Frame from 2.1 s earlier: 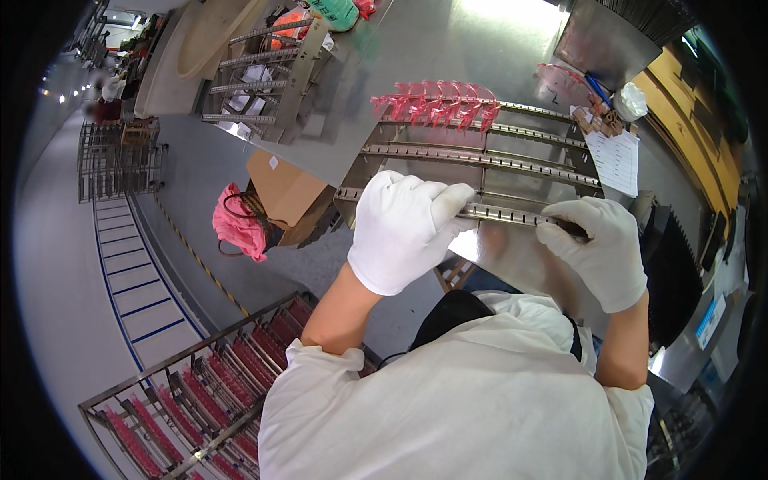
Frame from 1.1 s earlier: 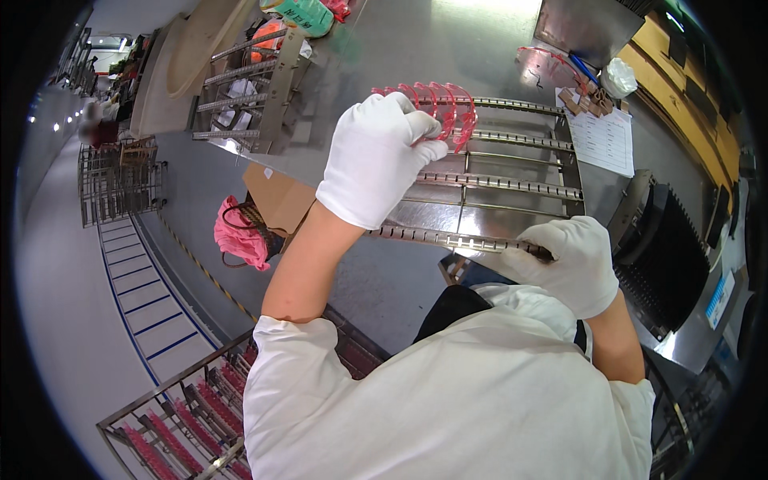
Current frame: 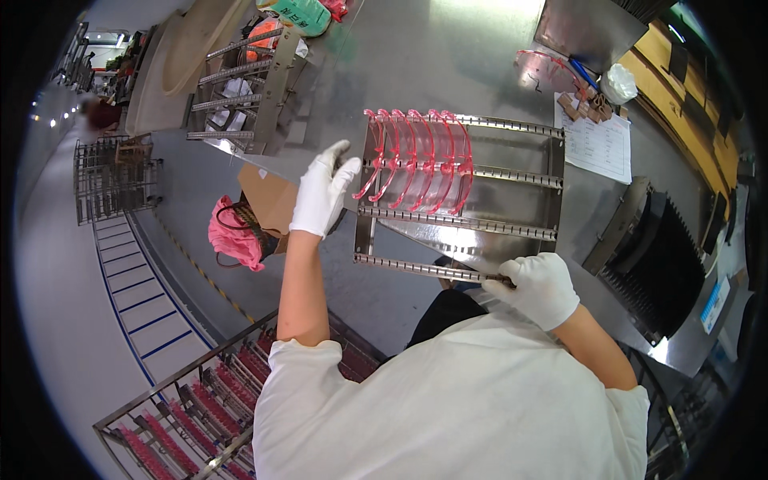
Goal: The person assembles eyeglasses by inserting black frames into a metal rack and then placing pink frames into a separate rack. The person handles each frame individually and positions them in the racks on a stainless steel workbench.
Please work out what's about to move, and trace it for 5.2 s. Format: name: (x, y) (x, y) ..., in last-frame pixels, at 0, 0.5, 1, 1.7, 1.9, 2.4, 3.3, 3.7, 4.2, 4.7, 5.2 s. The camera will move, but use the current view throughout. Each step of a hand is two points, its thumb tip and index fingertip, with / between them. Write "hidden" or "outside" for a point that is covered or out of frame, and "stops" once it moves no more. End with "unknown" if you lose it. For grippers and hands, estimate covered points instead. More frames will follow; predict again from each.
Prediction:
steel rack with pink eyeglasses: (460, 196) (459, 198) (472, 229) (494, 271) (492, 274) (492, 269) (481, 262) (484, 260) (484, 262) (491, 249) (480, 190)
left hand: (353, 160)/(341, 143) (357, 163)/(351, 150) (467, 307)/(516, 286) (462, 342)/(493, 333) (462, 340)/(491, 330) (476, 335)/(504, 325) (477, 337)/(527, 328) (475, 333)/(527, 328) (469, 322)/(523, 314) (470, 314)/(516, 304) (433, 224)/(465, 184)
right hand: (492, 282)/(513, 281) (502, 179)/(510, 171) (538, 239)/(541, 228) (575, 293)/(578, 278) (572, 295)/(577, 280) (568, 295)/(570, 280) (555, 273)/(561, 266) (552, 266)/(563, 267) (548, 263)/(558, 266) (548, 251)/(551, 247) (485, 175)/(493, 164)

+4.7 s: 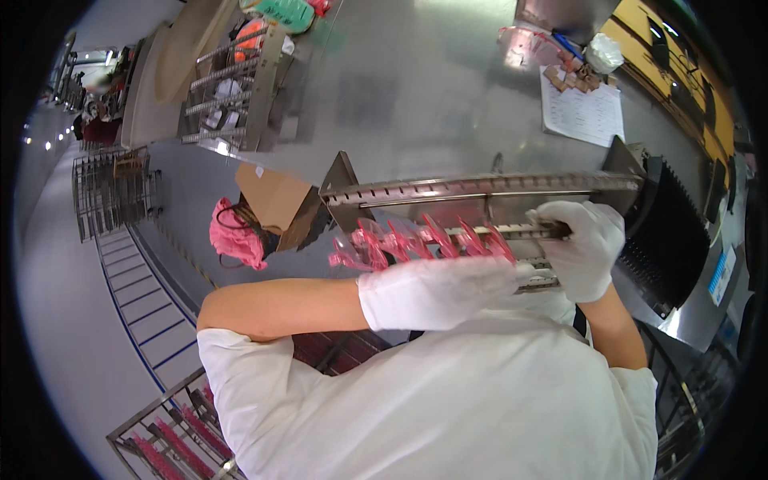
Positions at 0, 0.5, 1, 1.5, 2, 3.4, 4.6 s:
steel rack with pink eyeglasses: (482, 216) (505, 166) (595, 177) (602, 181) stops
black cross-shaped lens holder: hidden (684, 70) (684, 70) (680, 68) hidden (745, 266) (723, 231)
dark visor lens: hidden (689, 108) (689, 108) (668, 94) (719, 146) hidden (745, 264)
dark visor lens: hidden (658, 43) (658, 43) (658, 43) (697, 52) (702, 336) (692, 192)
left hand: (469, 290)/(516, 276) (427, 202)/(455, 159) (494, 193)/(526, 159) (530, 204)/(560, 175) (525, 182)/(546, 158) unknown
right hand: (545, 219)/(546, 212) (476, 151)/(484, 139) (617, 204)/(608, 178) (662, 105)/(674, 86) (710, 166)/(721, 133) (717, 240)/(731, 218) (714, 279)/(751, 264)

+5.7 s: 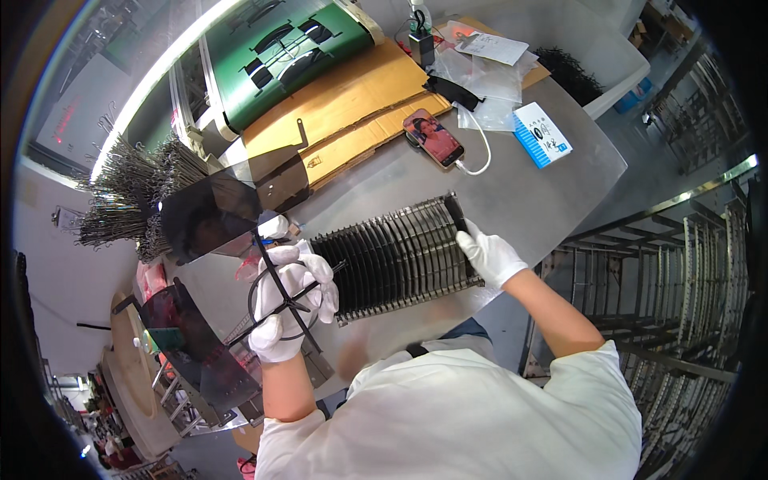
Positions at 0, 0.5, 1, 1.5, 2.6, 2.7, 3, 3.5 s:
black cross-shaped lens holder: (286, 302) (349, 334) (307, 317) (320, 312) (350, 354) (348, 350) (336, 329) (314, 290)
dark visor lens: (266, 182) (388, 245) (476, 221) (465, 224) hidden hidden hidden hidden
dark visor lens: (210, 216) (279, 227) hidden hidden hidden hidden hidden hidden
dark visor lens: (198, 346) (236, 283) (218, 258) (231, 256) (439, 190) (449, 179) (482, 222) (471, 233)
left hand: (274, 329)/(290, 240) (292, 309)/(388, 299) (252, 298)/(342, 286) (261, 292)/(355, 292) (379, 337)/(379, 352) (372, 337)/(374, 353) (320, 298)/(375, 324) (260, 262)/(345, 254)
right hand: (457, 236)/(465, 219) (408, 282)/(404, 211) (480, 228)/(470, 243) (464, 233)/(474, 212) (439, 256)/(422, 212) (460, 235)/(447, 203) (486, 223)/(476, 220) (460, 236)/(478, 202)

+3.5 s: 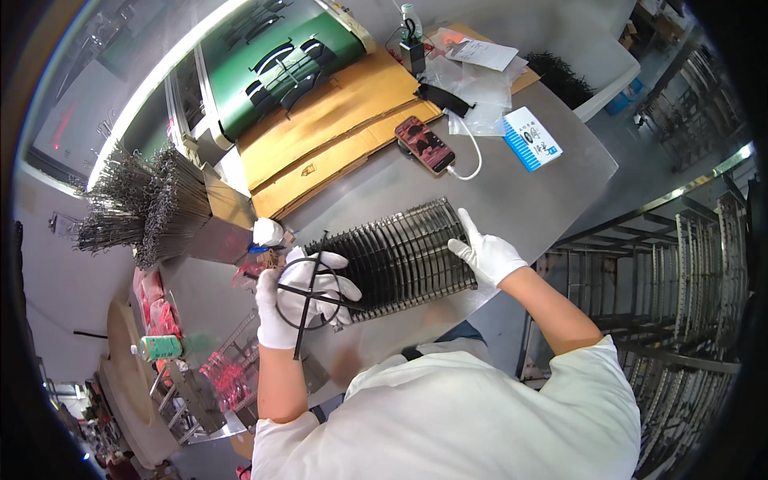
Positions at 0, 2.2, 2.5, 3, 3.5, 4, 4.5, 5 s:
steel rack with black lenses: (392, 259) (392, 259) (383, 276) (400, 269) (410, 266) (415, 257) (407, 267) (421, 262)
thin metal locking rod: hidden hidden (330, 266) (345, 275) (362, 268) (364, 273) (420, 281) (449, 275)
left hand: (255, 266)/(338, 258) (96, 296)/(90, 285) (273, 253)/(275, 253) (330, 267)/(332, 269) (328, 265)/(334, 262) (312, 259)/(321, 261) (373, 286)/(366, 266) (390, 281)/(377, 274)
right hand: (451, 240)/(469, 206) (550, 256)/(558, 223) (479, 234)/(469, 208) (408, 278)/(386, 244) (407, 277)/(385, 240) (486, 284)/(461, 251) (490, 282)/(469, 247) (514, 283)/(494, 251)

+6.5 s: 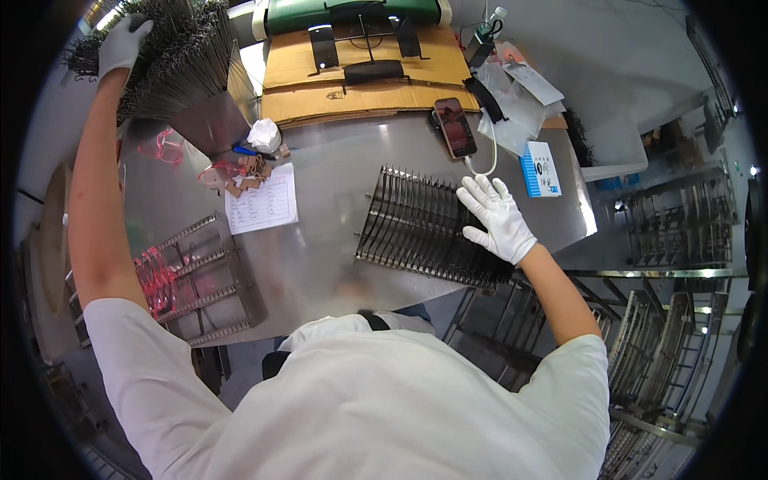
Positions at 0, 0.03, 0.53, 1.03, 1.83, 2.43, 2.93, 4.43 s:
steel rack with black lenses: (437, 228) (436, 227) (439, 236) (433, 243) (428, 239) (434, 246) stops
thin metal locking rod: hidden hidden hidden hidden (325, 189) (346, 194) (378, 201) (429, 200)
left hand: (151, 18)/(143, 16) (145, 22)/(140, 20) (121, 24)/(114, 28) (67, 132)/(79, 124) (295, 176)/(298, 178) (307, 175)/(317, 176) (309, 183)/(320, 187) (361, 207)/(358, 187)
right hand: (466, 231)/(461, 192) (464, 229)/(459, 189) (392, 212)/(377, 174) (387, 233)/(369, 197) (394, 229)/(372, 195) (387, 230)/(367, 194) (465, 231)/(449, 196) (469, 199)/(472, 208)

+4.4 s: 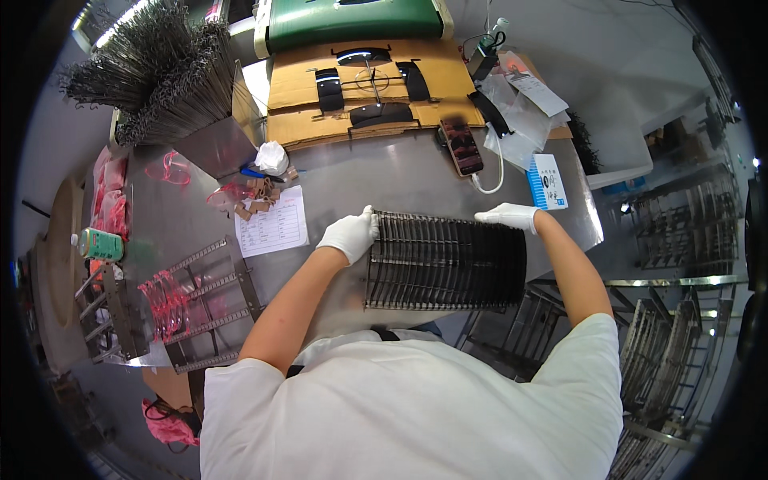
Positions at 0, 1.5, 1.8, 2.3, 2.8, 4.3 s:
steel rack with black lenses: (445, 260) (395, 242) (403, 255) (404, 255) (404, 250) (389, 232)
small brown cardboard tag: hidden hidden (254, 204) (380, 240) (384, 238) hidden
left hand: (371, 228)/(367, 208) (248, 212)/(242, 206) (247, 212)/(250, 203) (364, 238)/(374, 223) (375, 242)/(378, 238) (355, 327)/(377, 311)
right hand: (477, 218)/(480, 225) (408, 241)/(397, 232) (417, 252)/(400, 249) (417, 250)/(403, 249) (419, 247)/(404, 246) (419, 204)/(406, 208)

